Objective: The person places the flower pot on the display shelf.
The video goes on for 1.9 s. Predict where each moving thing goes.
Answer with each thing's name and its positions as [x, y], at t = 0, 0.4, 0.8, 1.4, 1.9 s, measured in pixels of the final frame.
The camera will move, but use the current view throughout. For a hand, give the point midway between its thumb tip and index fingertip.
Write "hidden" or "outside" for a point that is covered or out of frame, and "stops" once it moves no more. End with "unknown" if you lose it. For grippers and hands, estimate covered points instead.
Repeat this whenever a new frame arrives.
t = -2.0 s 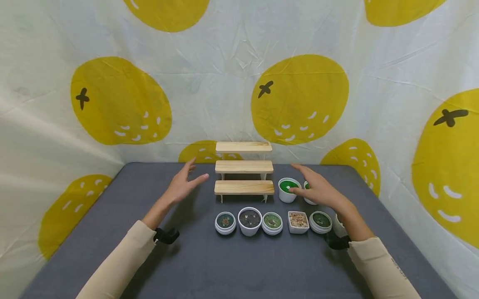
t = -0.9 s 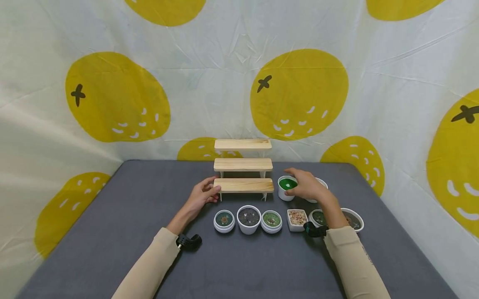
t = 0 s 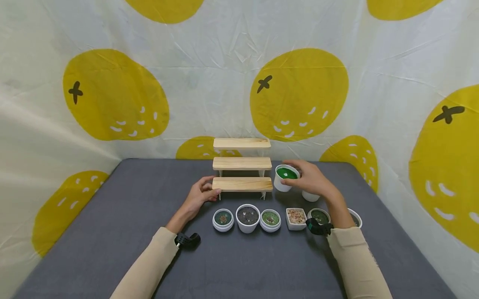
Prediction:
white pot with bright green filling: [285, 178] [284, 174] [280, 167] [274, 155] [262, 141]
right hand: [288, 172] [287, 168] [282, 162] [275, 151] [263, 138]

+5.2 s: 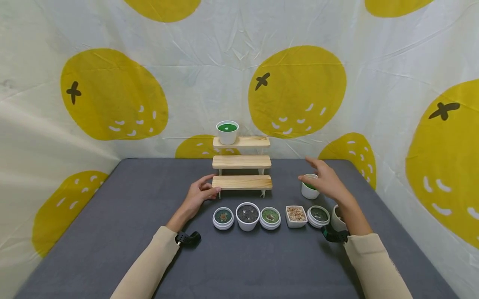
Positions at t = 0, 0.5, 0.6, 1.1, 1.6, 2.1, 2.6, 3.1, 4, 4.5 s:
white pot with bright green filling: [311, 187] [311, 187] [313, 186] [312, 186] [311, 186] [310, 182] [307, 177] [304, 171] [280, 146] [267, 135]
right hand: [307, 167] [313, 177] [313, 178] [314, 182] [315, 182] [313, 178] [310, 173] [308, 166] [283, 141] [270, 129]

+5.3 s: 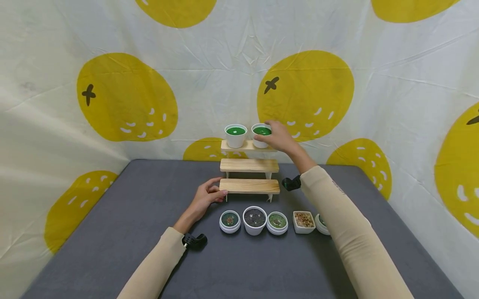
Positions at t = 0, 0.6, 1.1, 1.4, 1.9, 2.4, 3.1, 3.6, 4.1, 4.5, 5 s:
right hand: [265, 129] [263, 129] [264, 130] [265, 135] [282, 140] [302, 159] [340, 189] [352, 212] [352, 219] [354, 216] [356, 212]

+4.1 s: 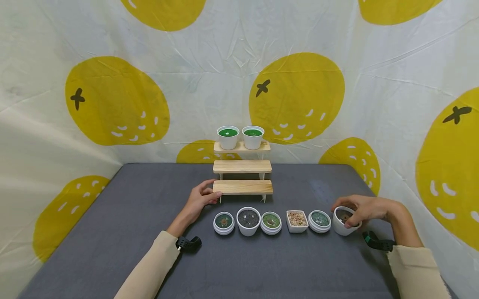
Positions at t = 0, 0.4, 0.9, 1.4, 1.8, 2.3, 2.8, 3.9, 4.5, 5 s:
white tapered pot with dark soil: [346, 221] [345, 218] [342, 214] [338, 205] [335, 199] [323, 192] [311, 183] [275, 167] [254, 163] [243, 159]
right hand: [344, 219] [345, 216] [348, 212] [343, 202] [340, 196] [327, 189] [314, 180] [277, 166] [257, 161] [245, 157]

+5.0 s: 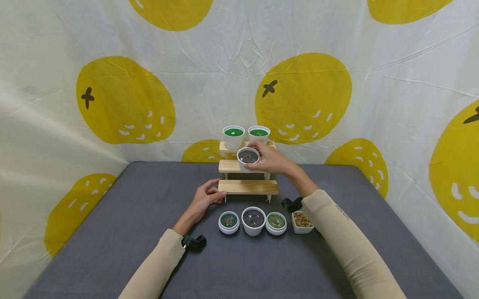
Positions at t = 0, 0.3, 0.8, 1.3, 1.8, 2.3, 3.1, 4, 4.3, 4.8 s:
white tapered pot with dark soil: [249, 159] [243, 159] [238, 159] [236, 159] stops
right hand: [250, 157] [245, 157] [240, 158] [238, 157] [237, 157] [238, 158] [240, 158] [245, 162] [257, 162] [283, 172]

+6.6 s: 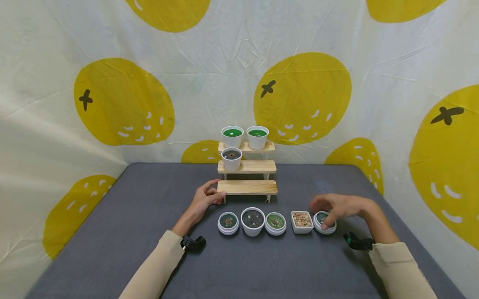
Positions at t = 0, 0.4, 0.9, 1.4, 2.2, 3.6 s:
squat white pot with teal filling: [324, 222] [324, 223] [322, 221] [322, 220] [321, 219] [317, 201]
right hand: [320, 219] [326, 221] [326, 220] [326, 224] [325, 223] [318, 203]

